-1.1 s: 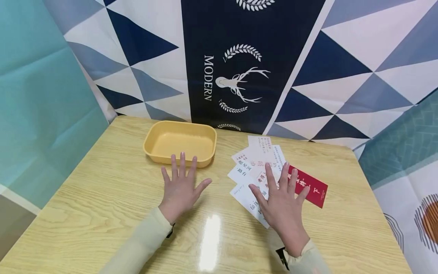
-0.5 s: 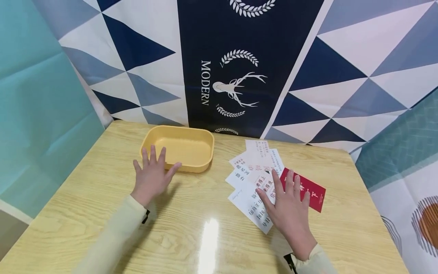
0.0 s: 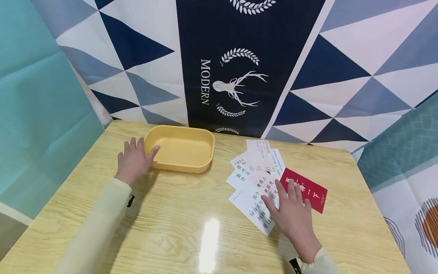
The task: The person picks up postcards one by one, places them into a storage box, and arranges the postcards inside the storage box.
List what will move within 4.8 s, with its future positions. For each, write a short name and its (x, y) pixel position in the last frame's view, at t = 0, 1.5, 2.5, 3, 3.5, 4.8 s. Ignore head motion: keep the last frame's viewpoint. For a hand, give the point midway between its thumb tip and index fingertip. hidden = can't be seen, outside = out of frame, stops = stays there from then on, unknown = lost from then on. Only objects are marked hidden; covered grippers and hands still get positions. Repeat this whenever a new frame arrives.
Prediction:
red postcard with white characters: (302, 190) (302, 189) (303, 189) (304, 189) (305, 189) (287, 175)
left hand: (157, 142) (148, 146) stops
right hand: (277, 190) (315, 190) (308, 187) (310, 185) (315, 178) (293, 163)

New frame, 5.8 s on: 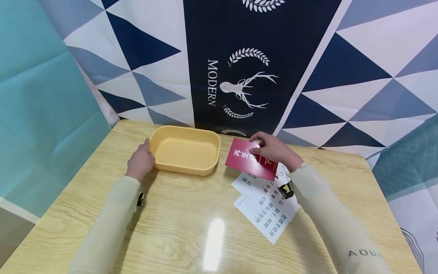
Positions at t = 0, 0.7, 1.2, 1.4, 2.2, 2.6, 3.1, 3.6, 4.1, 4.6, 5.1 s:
red postcard with white characters: (252, 159) (216, 146) (200, 144) (195, 145) (187, 151) (188, 154) stops
right hand: (257, 146) (222, 133) (205, 132) (201, 134) (192, 140) (192, 144) (193, 147) (194, 148) (196, 149) (203, 142) (219, 140)

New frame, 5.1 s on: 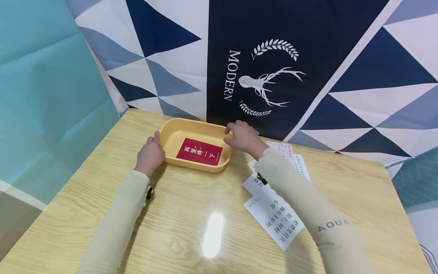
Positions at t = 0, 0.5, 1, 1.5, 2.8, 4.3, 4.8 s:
pale pink postcard with large red characters: (292, 198) (292, 198) (292, 198) (292, 199) (296, 198) (304, 201) (291, 189)
right hand: (233, 137) (270, 149) (294, 180) (296, 190) (300, 188) (309, 184) (297, 173)

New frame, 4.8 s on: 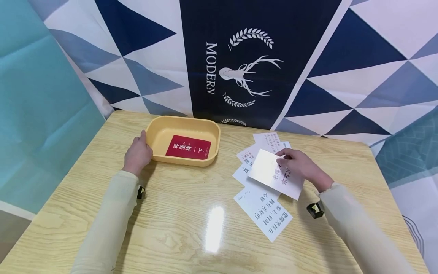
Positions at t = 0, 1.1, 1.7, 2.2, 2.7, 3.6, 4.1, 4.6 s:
pale pink postcard with large red characters: (276, 174) (253, 158) (223, 143) (201, 139) (192, 141) (190, 147) stops
right hand: (284, 159) (258, 141) (228, 126) (206, 124) (196, 126) (192, 134) (191, 135) (191, 139)

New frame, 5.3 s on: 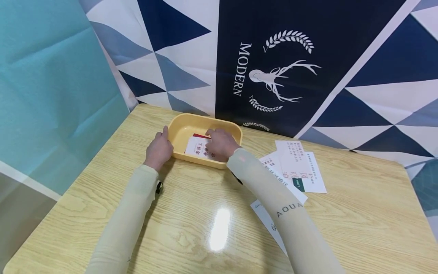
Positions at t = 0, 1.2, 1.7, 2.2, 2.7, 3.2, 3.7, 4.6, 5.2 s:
pale pink postcard with small red text: (292, 159) (292, 159) (292, 159) (291, 158) (291, 157) (289, 156) (289, 151) (266, 142) (229, 140)
right hand: (213, 139) (290, 135) (297, 147) (291, 152) (291, 160) (291, 153) (295, 146) (261, 142) (225, 138)

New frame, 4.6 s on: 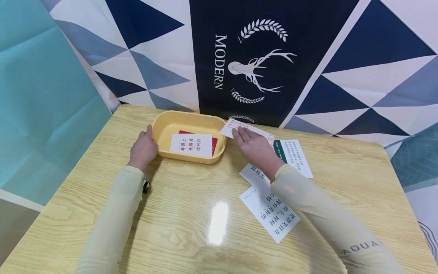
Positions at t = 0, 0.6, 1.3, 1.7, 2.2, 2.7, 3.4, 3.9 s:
pale pink postcard with small red text: (247, 133) (212, 134) (200, 135) (198, 137) (198, 139) (198, 142) (194, 144) (193, 144)
right hand: (245, 134) (210, 132) (195, 133) (194, 134) (193, 136) (196, 147) (197, 153) (200, 141)

